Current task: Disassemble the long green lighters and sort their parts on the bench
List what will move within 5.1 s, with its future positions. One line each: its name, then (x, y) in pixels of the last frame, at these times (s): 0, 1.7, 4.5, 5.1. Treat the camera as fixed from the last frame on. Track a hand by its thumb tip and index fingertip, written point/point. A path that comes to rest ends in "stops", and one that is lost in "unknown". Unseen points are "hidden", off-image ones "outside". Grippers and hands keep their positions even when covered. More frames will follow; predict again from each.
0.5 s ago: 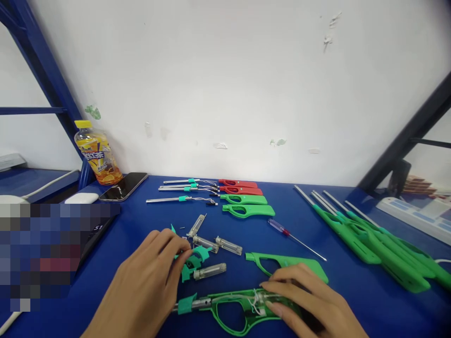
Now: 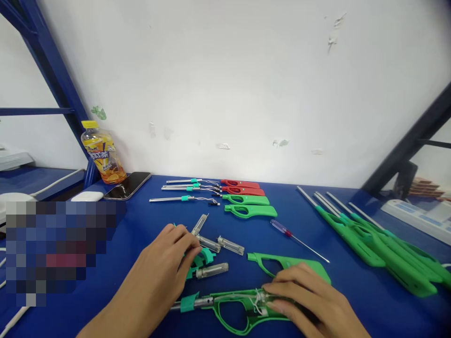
open green lighter shell half: (252, 308) (253, 315) (253, 307) (285, 247)
metal nozzle tube with teal collar: (189, 303) (137, 312) (190, 197) (183, 200)
clear fuel tank: (272, 300) (256, 295) (243, 261) (243, 261)
left hand: (195, 237)/(198, 253) (214, 279)/(229, 291) (190, 211)/(192, 200) (210, 262)/(237, 247)
right hand: (271, 299)/(262, 295) (257, 290)/(251, 284) (265, 317)/(267, 309) (306, 260)/(305, 260)

